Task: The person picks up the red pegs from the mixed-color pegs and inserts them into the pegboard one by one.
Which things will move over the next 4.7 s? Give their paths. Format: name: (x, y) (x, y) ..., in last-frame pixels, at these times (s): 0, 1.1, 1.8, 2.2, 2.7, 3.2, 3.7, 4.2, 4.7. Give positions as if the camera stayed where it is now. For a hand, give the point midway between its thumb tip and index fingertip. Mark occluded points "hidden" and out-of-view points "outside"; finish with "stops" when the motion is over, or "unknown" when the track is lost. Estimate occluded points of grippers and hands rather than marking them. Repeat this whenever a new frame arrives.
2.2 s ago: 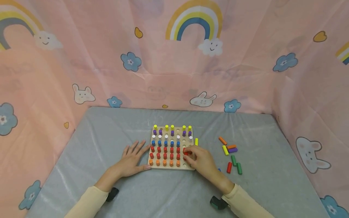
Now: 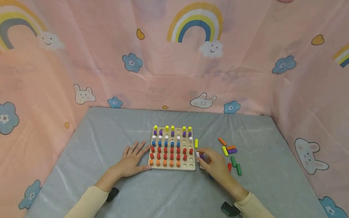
red peg: (229, 167) (229, 167) (229, 167) (229, 167) (229, 166) (226, 162) (220, 157) (212, 154) (206, 153)
right hand: (201, 155) (222, 156) (229, 158) (231, 161) (228, 161) (226, 161) (222, 157) (213, 155) (207, 154)

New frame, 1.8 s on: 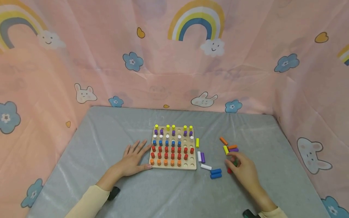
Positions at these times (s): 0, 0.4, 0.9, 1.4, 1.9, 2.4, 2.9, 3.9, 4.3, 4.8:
red peg: (230, 170) (230, 170) (230, 165) (227, 162) (221, 156) (213, 153) (207, 153) (198, 152) (196, 154) (195, 155)
right hand: (231, 158) (233, 160) (230, 161) (227, 161) (223, 156) (214, 154) (208, 154) (200, 154) stops

